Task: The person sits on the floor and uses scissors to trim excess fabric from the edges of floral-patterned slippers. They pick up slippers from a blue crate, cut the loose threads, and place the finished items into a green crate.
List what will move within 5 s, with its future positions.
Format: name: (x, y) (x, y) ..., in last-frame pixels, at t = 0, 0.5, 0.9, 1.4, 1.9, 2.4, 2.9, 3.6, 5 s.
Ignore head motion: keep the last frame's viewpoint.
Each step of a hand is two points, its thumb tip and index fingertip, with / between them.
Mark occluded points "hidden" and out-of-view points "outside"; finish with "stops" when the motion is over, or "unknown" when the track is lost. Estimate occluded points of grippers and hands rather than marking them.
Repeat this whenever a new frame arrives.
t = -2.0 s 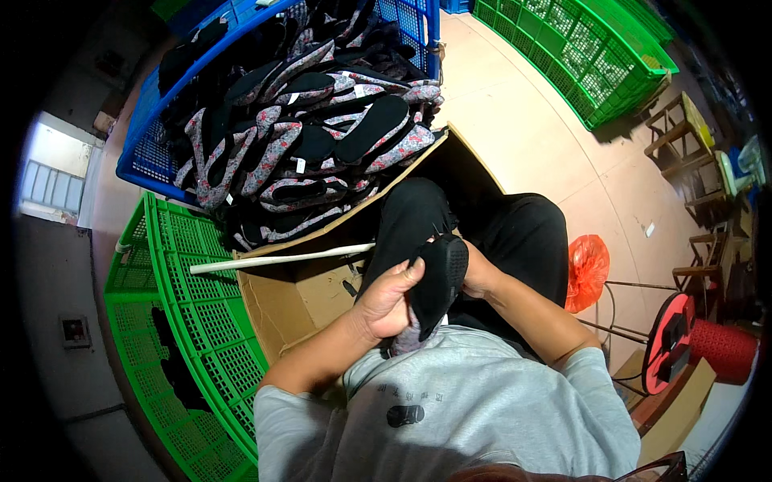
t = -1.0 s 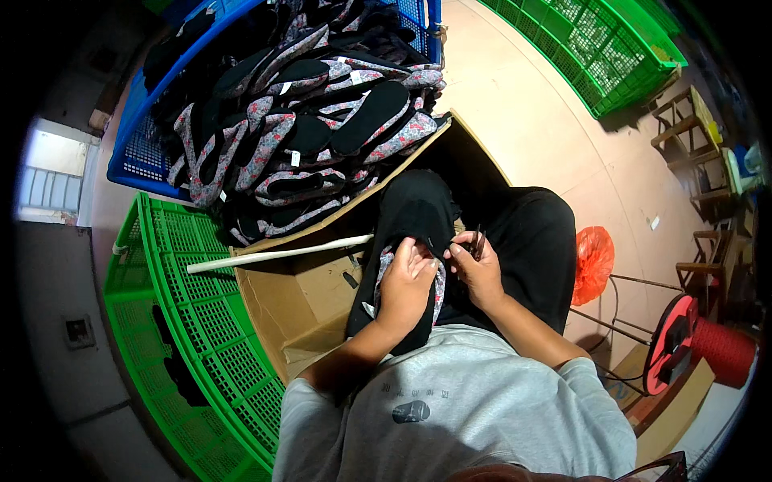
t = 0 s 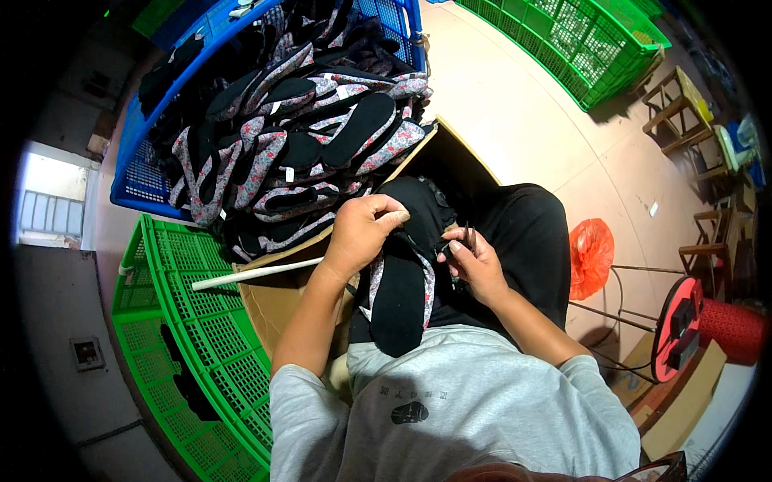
small black scissors: (468, 240) (438, 240) (426, 239) (428, 240) (442, 244) (442, 246) (434, 233) (443, 236) (421, 236)
left hand: (402, 217)/(402, 216) (407, 211)/(407, 215) (412, 211)/(410, 213) (412, 208)/(411, 209) (406, 160)/(408, 153) (392, 242)/(390, 224) (395, 246)/(402, 235) (400, 244)/(409, 240) (404, 238)/(411, 235)
right hand: (454, 243)/(444, 238) (436, 247)/(435, 233) (430, 251)/(430, 242) (429, 249)/(429, 241) (432, 255)/(439, 239) (432, 257)/(438, 242) (434, 245)/(426, 226) (429, 248)/(432, 235) (425, 246)/(433, 234)

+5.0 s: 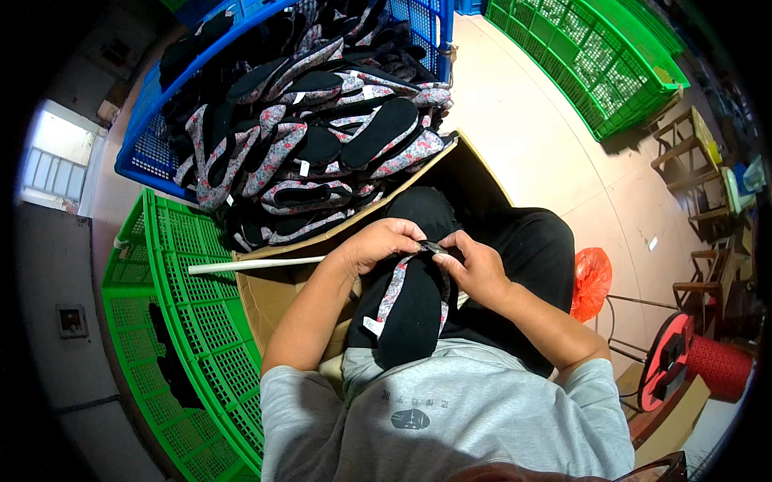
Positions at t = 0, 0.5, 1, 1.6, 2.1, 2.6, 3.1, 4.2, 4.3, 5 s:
small black scissors: (434, 248) (434, 244) (433, 248) (436, 236) (451, 245) (457, 247) (455, 247) (448, 277) (449, 279) (462, 269)
left hand: (417, 248)/(423, 246) (418, 249)/(422, 245) (416, 249)/(419, 247) (411, 245)/(412, 239) (394, 221)/(391, 228) (379, 225)/(379, 217) (417, 247)/(414, 235) (384, 264)/(384, 251) (388, 265)/(384, 254) (396, 267)/(391, 257)
right hand: (438, 259)/(447, 247) (435, 254)/(448, 242) (434, 255)/(447, 244) (431, 241)/(438, 229) (436, 251)/(445, 233) (440, 256)/(449, 234) (439, 259)/(448, 235) (441, 286)/(447, 267) (440, 287)/(446, 269) (443, 283)/(456, 254)

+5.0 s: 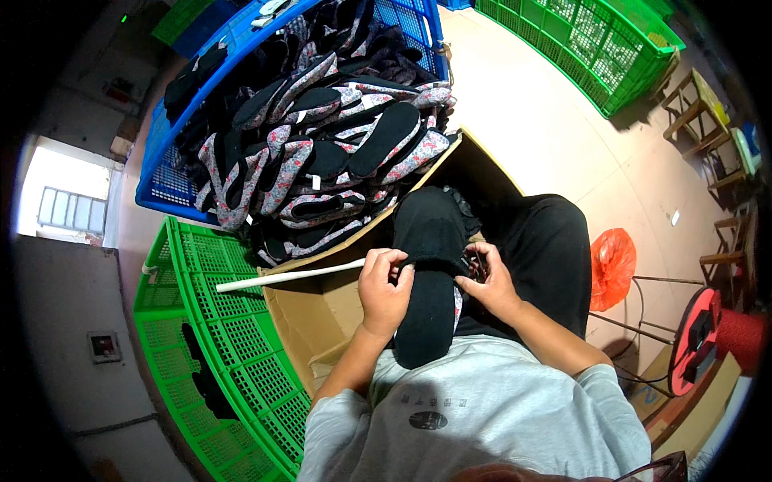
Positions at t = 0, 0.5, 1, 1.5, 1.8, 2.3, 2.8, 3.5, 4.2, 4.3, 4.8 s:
small black scissors: (475, 264) (466, 235) (452, 248) (445, 250) (444, 250) (441, 251) (462, 247) (471, 248) (495, 255) (490, 265) (487, 266)
left hand: (409, 267)/(403, 258) (425, 259)/(420, 243) (428, 253)/(426, 245) (427, 243)/(424, 244) (428, 240)/(426, 244) (427, 240)/(425, 244) (387, 229)/(384, 228) (381, 242)/(380, 239) (393, 245)/(388, 245) (375, 245)/(375, 237) (421, 280)/(417, 271)
right hand: (458, 279)/(469, 249) (465, 245)/(464, 229) (456, 257)/(456, 247) (452, 261)/(454, 248) (448, 260)/(450, 246) (444, 261)/(448, 246) (457, 255)/(456, 244) (469, 252)/(467, 238) (481, 258)/(484, 247) (475, 267)/(480, 257) (468, 273)/(470, 268)

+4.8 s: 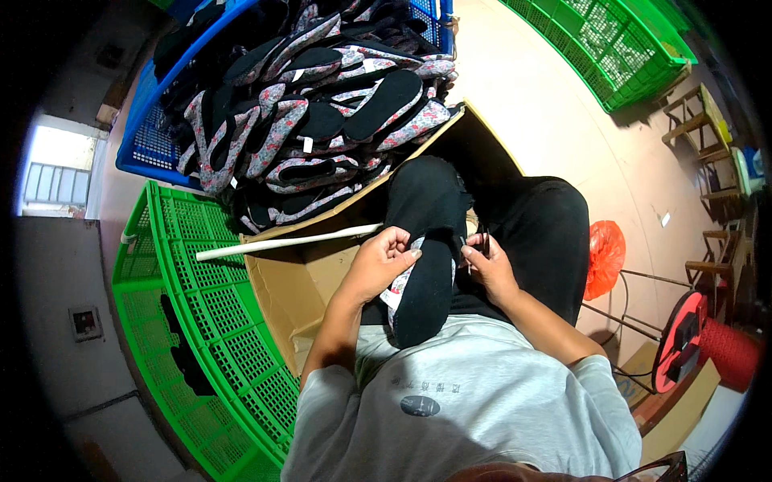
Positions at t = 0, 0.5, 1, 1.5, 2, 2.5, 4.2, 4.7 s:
floral slipper with black sole: (425, 280) (391, 246) (381, 223) (398, 220) (420, 228) (386, 208) (378, 219) (385, 207)
small black scissors: (485, 245) (486, 240) (483, 244) (479, 228) (489, 214) (495, 219) (462, 242) hidden
left hand: (416, 254)/(413, 244) (361, 223)/(370, 198) (336, 208)/(349, 201) (363, 219)/(360, 216) (407, 235)/(407, 229) (361, 214)/(368, 202) (397, 234)/(377, 252) (419, 226)/(399, 234)
right hand: (464, 250)/(466, 245) (470, 244)/(466, 245) (468, 249)/(467, 244) (456, 239)/(457, 217) (473, 214)/(473, 223) (478, 215)/(473, 222) (444, 248)/(437, 249) (440, 260)/(444, 227)

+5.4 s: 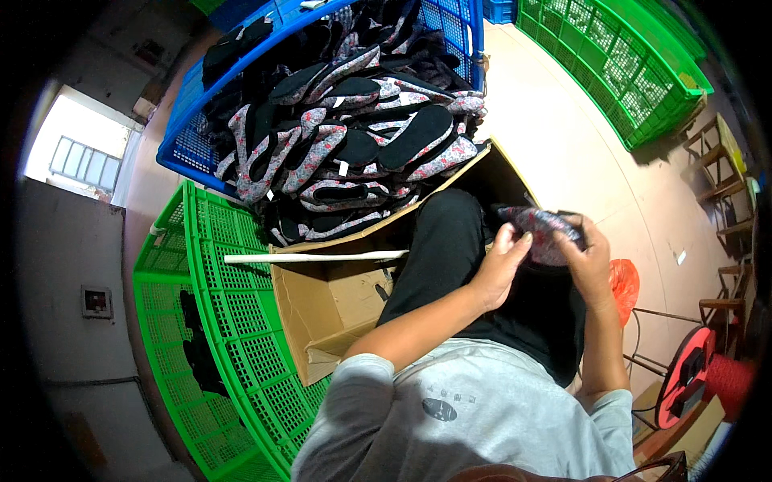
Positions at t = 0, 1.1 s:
floral slipper with black sole: (539, 234) (466, 273)
left hand: (527, 235)/(530, 227) (441, 268)/(434, 269)
right hand: (557, 237)/(561, 225) (458, 275)/(464, 270)

